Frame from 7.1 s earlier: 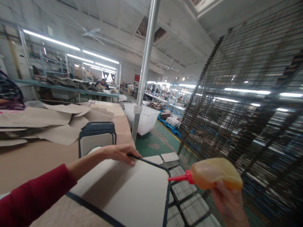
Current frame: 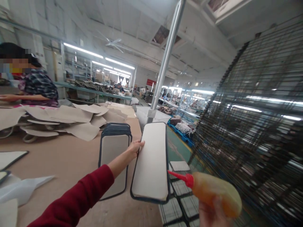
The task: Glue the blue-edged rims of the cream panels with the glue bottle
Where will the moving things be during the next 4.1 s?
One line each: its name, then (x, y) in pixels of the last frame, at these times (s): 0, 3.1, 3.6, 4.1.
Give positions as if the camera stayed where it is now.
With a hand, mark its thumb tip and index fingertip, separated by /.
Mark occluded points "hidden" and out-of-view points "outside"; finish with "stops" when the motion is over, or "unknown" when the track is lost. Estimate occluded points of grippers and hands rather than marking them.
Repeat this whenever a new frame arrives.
glue bottle with red nozzle: (214, 192) (219, 189) (218, 194) (217, 201)
cream panel with blue rim: (152, 160) (154, 189) (155, 192) (155, 193)
left hand: (150, 141)/(145, 142) (154, 172)/(164, 163) stops
right hand: (212, 193)/(213, 185) (217, 192)/(227, 190) (219, 198)/(220, 191) (216, 207)/(219, 197)

